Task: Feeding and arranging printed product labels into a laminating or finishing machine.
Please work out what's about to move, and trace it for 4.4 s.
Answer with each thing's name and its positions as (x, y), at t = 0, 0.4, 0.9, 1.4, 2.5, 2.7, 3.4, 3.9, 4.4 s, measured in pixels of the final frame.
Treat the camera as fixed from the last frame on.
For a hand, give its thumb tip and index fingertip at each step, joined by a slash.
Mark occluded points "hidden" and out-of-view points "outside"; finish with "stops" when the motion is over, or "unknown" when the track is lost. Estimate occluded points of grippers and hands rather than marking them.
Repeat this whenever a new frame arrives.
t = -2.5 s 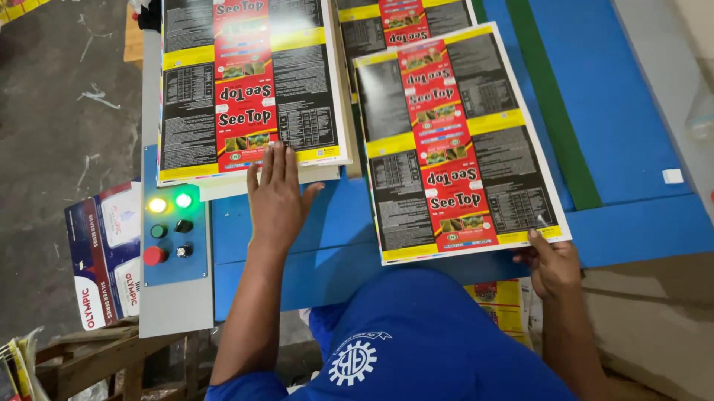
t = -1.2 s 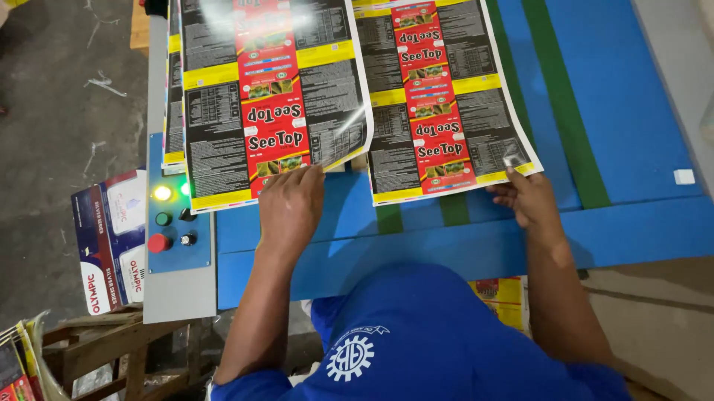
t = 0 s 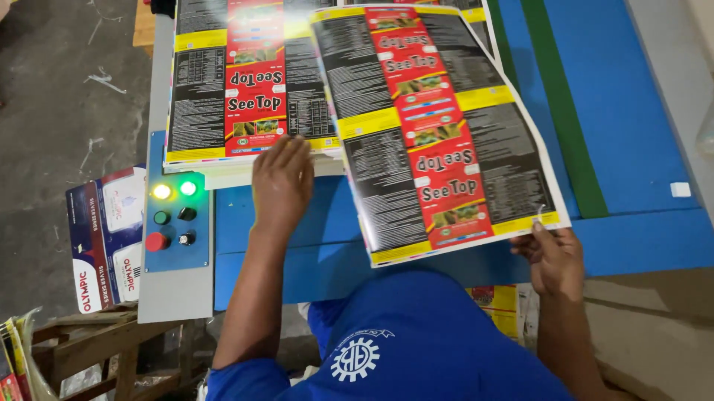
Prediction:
printed See Top label sheet: (431, 125) (458, 142) (446, 139) (433, 107) (406, 15) stops
printed See Top label sheet: (254, 53) (254, 53) (256, 69) (267, 76) (394, 118) (431, 124) (445, 142) (433, 133) (414, 5)
printed See Top label sheet: hidden hidden hidden hidden (242, 49) (242, 49) (243, 60) (262, 76) (270, 79)
left hand: (312, 162)/(310, 144) (312, 175)/(293, 147) (297, 158)/(295, 158) (313, 174)/(311, 171) (335, 175)/(332, 155) (309, 161)/(293, 131) (280, 143)/(281, 142) (313, 177)/(311, 177) (320, 189)/(318, 178)
right hand: (537, 225)/(533, 219) (550, 241)/(545, 235) (541, 238)/(534, 232) (519, 195)/(514, 191) (512, 213)/(508, 206) (535, 224)/(530, 220) (541, 238)/(535, 233) (526, 226)/(519, 222) (514, 214)/(513, 200)

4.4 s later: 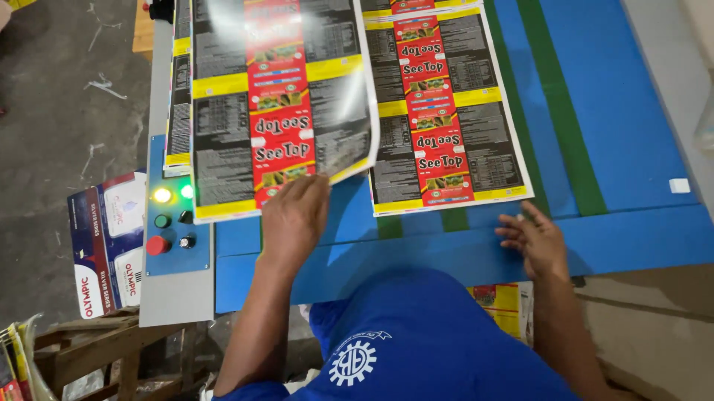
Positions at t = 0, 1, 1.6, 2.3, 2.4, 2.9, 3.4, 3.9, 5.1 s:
printed See Top label sheet: (279, 84) (429, 123) (452, 147) (447, 140) (444, 132) (417, 20) stops
printed See Top label sheet: hidden (252, 51) (252, 51) (273, 77) (271, 77) (273, 79) (335, 123) (428, 125) (455, 141)
printed See Top label sheet: hidden hidden hidden hidden hidden hidden (197, 75) (197, 75) (274, 75)
left hand: (327, 191)/(324, 180) (316, 163)/(309, 145) (305, 165)/(292, 148) (321, 175)/(315, 183) (322, 175)/(316, 181) (326, 188)/(323, 180) (429, 238)/(426, 221) (311, 162)/(303, 144) (323, 173)/(317, 174)
right hand: (518, 216)/(517, 202) (532, 223)/(526, 219) (541, 241)/(535, 235) (533, 234)/(526, 230) (527, 227)/(521, 223) (513, 211)/(516, 198) (444, 224)/(435, 217) (532, 221)/(528, 215) (540, 238)/(534, 236)

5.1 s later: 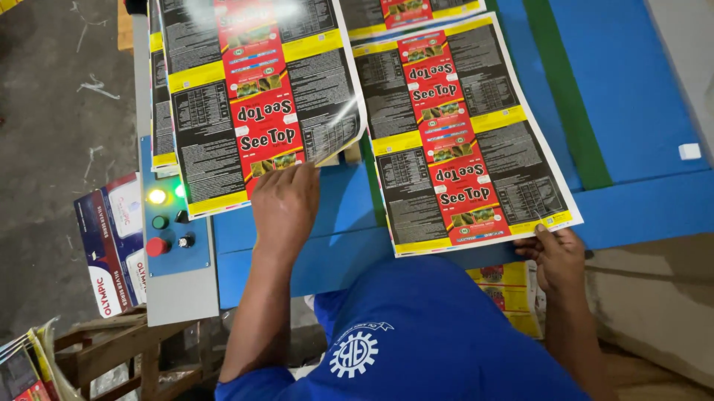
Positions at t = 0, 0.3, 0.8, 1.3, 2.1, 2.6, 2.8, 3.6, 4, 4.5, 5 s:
printed See Top label sheet: (448, 134) (440, 123) outside outside outside outside outside outside hidden hidden hidden
printed See Top label sheet: (259, 74) (265, 73) (257, 72) (323, 108) (446, 118) (446, 140) (443, 137) (419, 89) outside stops
printed See Top label sheet: hidden hidden hidden (183, 60) (183, 60) (227, 43) (226, 46) (255, 72) (262, 75) (324, 120) (416, 109)
left hand: (315, 171)/(309, 172) (318, 171)/(313, 171) (315, 179)/(312, 172) (421, 225)/(418, 208) (323, 179)/(283, 140) (286, 154)/(280, 151) (270, 142)/(268, 151) (309, 172)/(305, 171) (332, 196)/(330, 185) (419, 231)/(417, 213) (306, 174)/(300, 154)
right hand: (540, 226)/(534, 224) (524, 213)/(519, 210) (503, 173)/(501, 161) (440, 208)/(429, 201) (543, 218)/(538, 213) (539, 227)/(534, 220) (540, 226)/(536, 220) (503, 163)/(496, 162) (501, 178)/(503, 163) (446, 205)/(437, 201) (524, 204)/(522, 198)

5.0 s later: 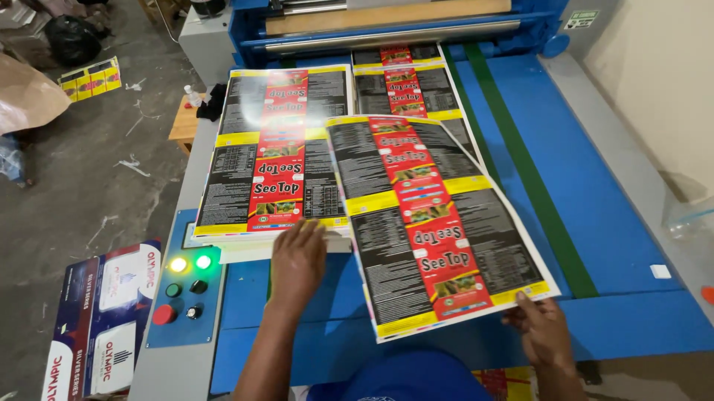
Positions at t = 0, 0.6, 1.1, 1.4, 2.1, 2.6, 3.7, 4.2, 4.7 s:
printed See Top label sheet: (424, 200) (453, 229) (439, 214) (430, 188) (417, 114) (417, 114) (417, 114) (417, 114) hidden
printed See Top label sheet: (281, 136) (293, 138) (326, 146) (328, 156) (364, 180) (405, 183) (445, 214) (432, 183) (421, 117)
printed See Top label sheet: hidden hidden hidden hidden (249, 131) (249, 131) (286, 141) (302, 152) (342, 178)
left hand: (326, 245)/(323, 227) (313, 234)/(307, 221) (318, 230)/(315, 234) (326, 239)/(325, 236) (408, 287)/(408, 277) (372, 263)/(368, 242) (306, 209)/(305, 213) (327, 238)/(325, 237) (404, 284)/(403, 272)
right hand: (520, 295)/(517, 289) (541, 326)/(538, 319) (522, 308)/(517, 303) (500, 263)/(494, 259) (447, 286)/(438, 274) (496, 280)/(492, 275) (527, 310)/(523, 303) (502, 259)/(493, 258) (451, 290)/(444, 277)

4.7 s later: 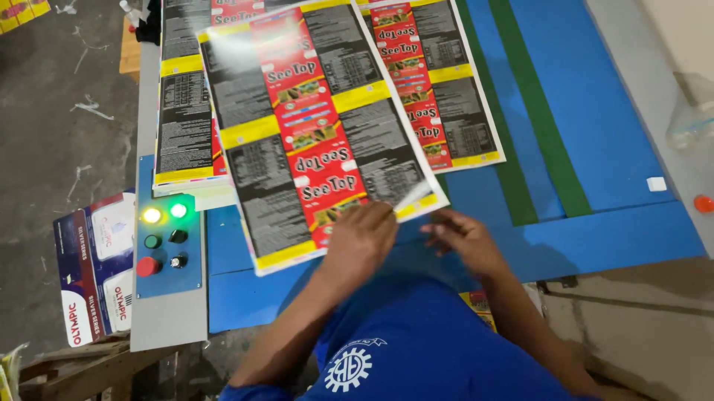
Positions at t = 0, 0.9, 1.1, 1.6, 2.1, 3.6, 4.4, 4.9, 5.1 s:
printed See Top label sheet: (308, 118) (433, 131) (435, 142) (433, 154) (422, 136) (399, 24) stops
printed See Top label sheet: (187, 78) (187, 78) (187, 78) (238, 70) (243, 83) (406, 130) (444, 150) (425, 134) (415, 117)
printed See Top label sheet: hidden hidden hidden hidden hidden (241, 74) (250, 89) (259, 90) (258, 94)
left hand: (392, 227)/(390, 215) (306, 176)/(280, 143) (314, 182)/(275, 145) (278, 156)/(273, 153) (291, 184)/(282, 181) (313, 188)/(305, 164) (288, 174)/(284, 168) (302, 178)/(299, 177) (302, 180)/(298, 177)
right hand: (442, 225)/(435, 212) (529, 228)/(524, 226) (529, 235)/(525, 231) (523, 238)/(517, 233) (503, 216)/(498, 213) (505, 220)/(502, 214) (524, 238)/(519, 232) (499, 219)/(494, 215) (488, 197)/(481, 195)

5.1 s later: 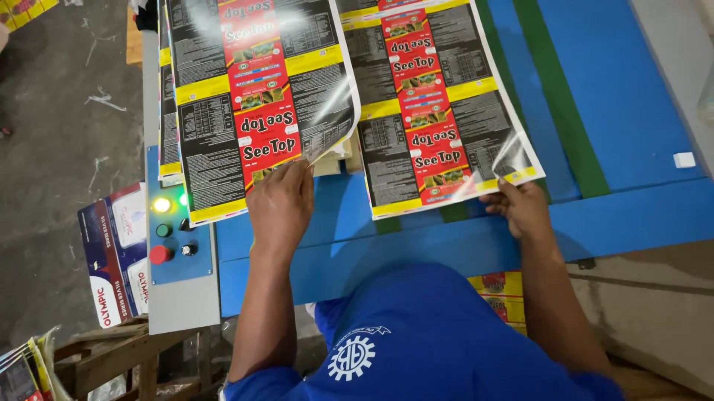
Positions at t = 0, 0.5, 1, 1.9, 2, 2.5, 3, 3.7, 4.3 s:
printed See Top label sheet: (424, 100) (398, 4) (398, 4) (398, 4) (398, 4) (398, 4) (398, 4) hidden hidden
printed See Top label sheet: (261, 80) (296, 103) (366, 113) (444, 137) (444, 136) (440, 131) (424, 90) (431, 44) (431, 44)
printed See Top label sheet: hidden (222, 57) (222, 57) (222, 57) (232, 55) (253, 75) (253, 74) (323, 114) (435, 109)
left hand: (308, 168)/(305, 165) (385, 205)/(379, 192) (356, 192)/(348, 169) (290, 159)/(282, 153) (282, 152)/(277, 157) (308, 175)/(303, 178) (308, 178)/(304, 181) (417, 229)/(415, 213) (313, 173)/(287, 141)
right hand: (502, 183)/(496, 181) (453, 205)/(446, 190) (491, 199)/(487, 194) (540, 224)/(535, 218) (541, 224)/(536, 218) (533, 221)/(526, 215) (513, 174)/(508, 166) (446, 206)/(438, 199) (539, 215)/(532, 210)

